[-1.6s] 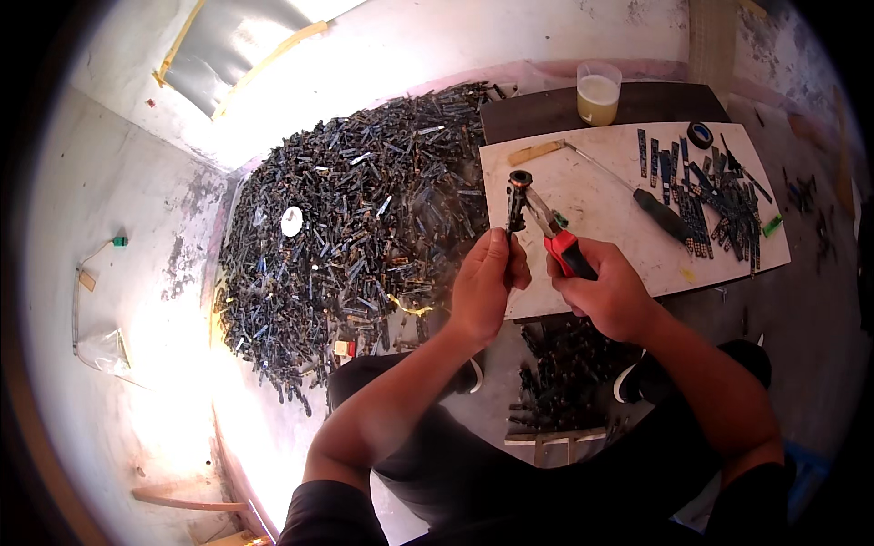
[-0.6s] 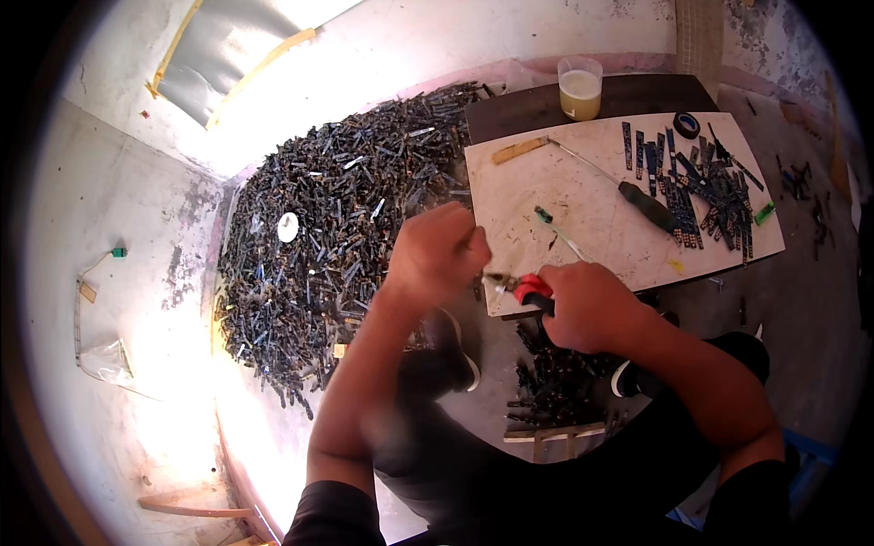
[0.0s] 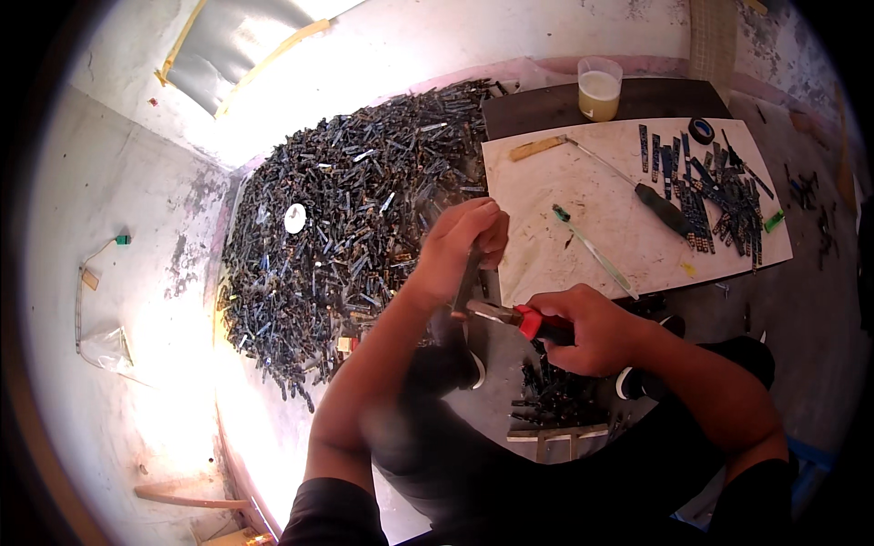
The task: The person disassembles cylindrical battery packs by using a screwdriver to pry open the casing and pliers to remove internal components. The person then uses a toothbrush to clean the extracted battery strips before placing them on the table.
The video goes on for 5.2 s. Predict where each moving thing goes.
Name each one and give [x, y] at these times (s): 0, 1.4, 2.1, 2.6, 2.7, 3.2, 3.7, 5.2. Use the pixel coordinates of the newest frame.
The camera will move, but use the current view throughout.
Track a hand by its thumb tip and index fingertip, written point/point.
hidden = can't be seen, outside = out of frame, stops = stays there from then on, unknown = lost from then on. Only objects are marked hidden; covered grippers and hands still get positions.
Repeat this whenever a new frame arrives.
red and black pliers: [526, 321] [601, 214] [620, 216] [621, 219] [623, 220] [618, 216] [610, 213] [561, 244]
black battery pack piece with circuit strip: [467, 280] [505, 204] [459, 168] [464, 169] [464, 168] [489, 185] [489, 184] [532, 299]
left hand: [491, 207]/[480, 239] [468, 222]/[488, 228] [416, 196]/[410, 233] [416, 194]/[409, 234] [415, 193]/[408, 235] [431, 200]/[422, 244] [436, 201]/[427, 245] [486, 210]/[493, 195]
right hand: [550, 352]/[534, 328] [599, 241]/[582, 238] [624, 243]/[626, 238] [624, 233]/[636, 227] [625, 228]/[636, 223] [624, 223]/[628, 225] [614, 212]/[595, 212] [558, 290]/[556, 268]

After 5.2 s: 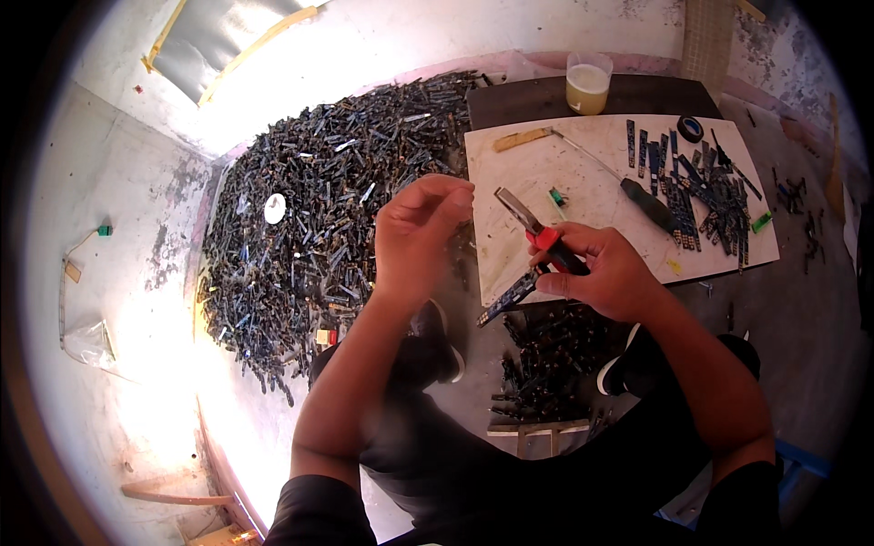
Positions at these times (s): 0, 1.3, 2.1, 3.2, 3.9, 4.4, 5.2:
red and black pliers: [544, 238] [541, 269] [556, 267] [546, 269] [566, 224] [541, 280] [560, 266]
black battery pack piece with circuit strip: [512, 293] [482, 220] [483, 207] [485, 212] stops
left hand: [466, 200]/[474, 185] [459, 196]/[506, 191] [467, 204]/[499, 194] [472, 205]/[502, 186] [470, 195]/[505, 203] [463, 193]/[501, 192] [463, 199]/[510, 194]
right hand: [540, 284]/[537, 262] [573, 298]/[567, 310] [603, 276]/[589, 296] [574, 326]/[533, 313] [563, 267]/[555, 252] [592, 325]/[556, 315] [622, 291]/[602, 289]

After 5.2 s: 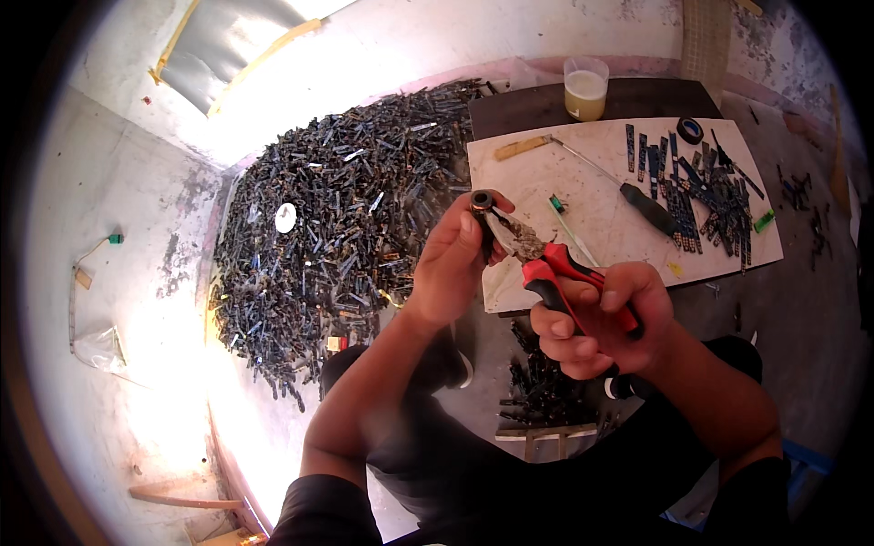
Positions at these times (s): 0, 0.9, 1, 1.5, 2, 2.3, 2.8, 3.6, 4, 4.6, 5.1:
red and black pliers: [552, 272] [545, 248] [545, 247] [599, 208] [609, 214] stops
black battery pack piece with circuit strip: [485, 227] [497, 234] [497, 234] [489, 234] [494, 236] [488, 233] [507, 216] [518, 214] [526, 220] [517, 250] [526, 259]
left hand: [462, 208]/[508, 202] [482, 206]/[512, 212] [479, 203]/[511, 214] [468, 206]/[511, 207] [468, 202]/[510, 199] [461, 201]/[502, 197] [464, 207]/[486, 184] [468, 214]/[491, 181] [464, 236]/[464, 180] [526, 262]/[520, 236] [533, 272]/[523, 255]
right hand: [615, 295]/[596, 293] [560, 287]/[565, 280] [561, 282]/[566, 274] [613, 243]/[609, 232] [625, 238]/[624, 227] [623, 236]/[624, 222] [550, 237]/[540, 234] [562, 234]/[557, 216] [562, 235]/[559, 218] [550, 250]/[544, 220] [550, 251]/[540, 233]

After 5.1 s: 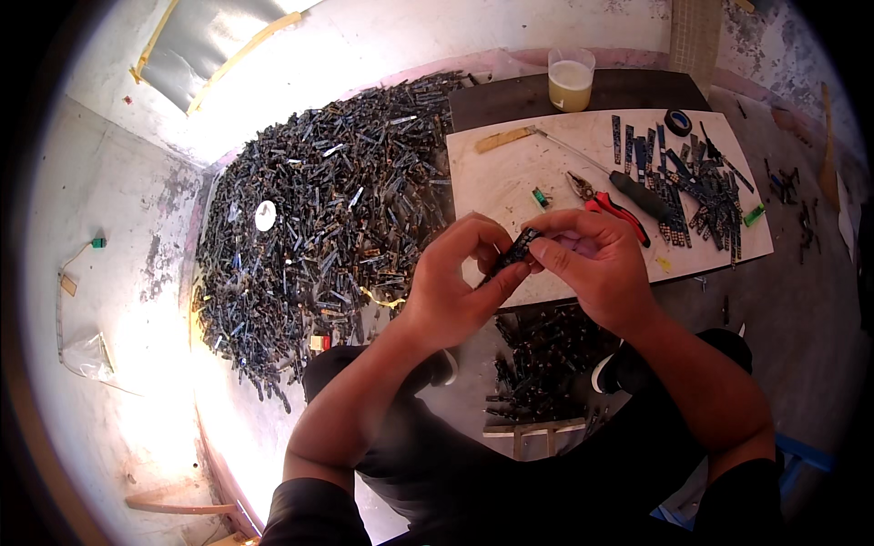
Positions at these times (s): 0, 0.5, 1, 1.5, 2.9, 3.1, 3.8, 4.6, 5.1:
black battery pack piece with circuit strip: [509, 257] [527, 279] [524, 297] [531, 301] [540, 303] [527, 285] [550, 323] [533, 263] [522, 236]
left hand: [516, 269]/[505, 252] [504, 248]/[508, 244] [504, 264]/[502, 267] [506, 267]/[509, 268] [518, 278]/[513, 268] [516, 287]/[513, 283] [519, 295]/[521, 290] [496, 242]/[492, 241] [485, 222]/[480, 225]
right hand: [535, 248]/[523, 229] [525, 252]/[514, 236] [523, 267]/[513, 260] [525, 275]/[513, 262] [532, 279]/[536, 277] [534, 286]/[537, 280] [525, 297]/[542, 288] [526, 250]/[528, 244] [530, 249]/[526, 230]

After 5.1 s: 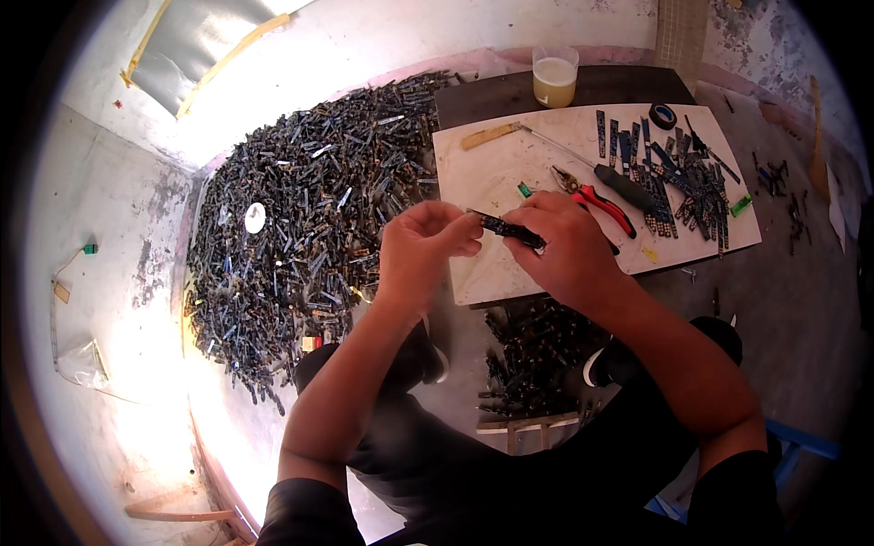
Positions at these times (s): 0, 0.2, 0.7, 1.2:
black battery pack piece with circuit strip: [508, 229] [495, 226] [497, 238] [496, 249]
left hand: [471, 216]/[466, 219] [482, 222]/[480, 212] stops
right hand: [516, 241]/[512, 223] [507, 249]/[506, 231] [506, 252]/[508, 247] [502, 247]/[497, 249]

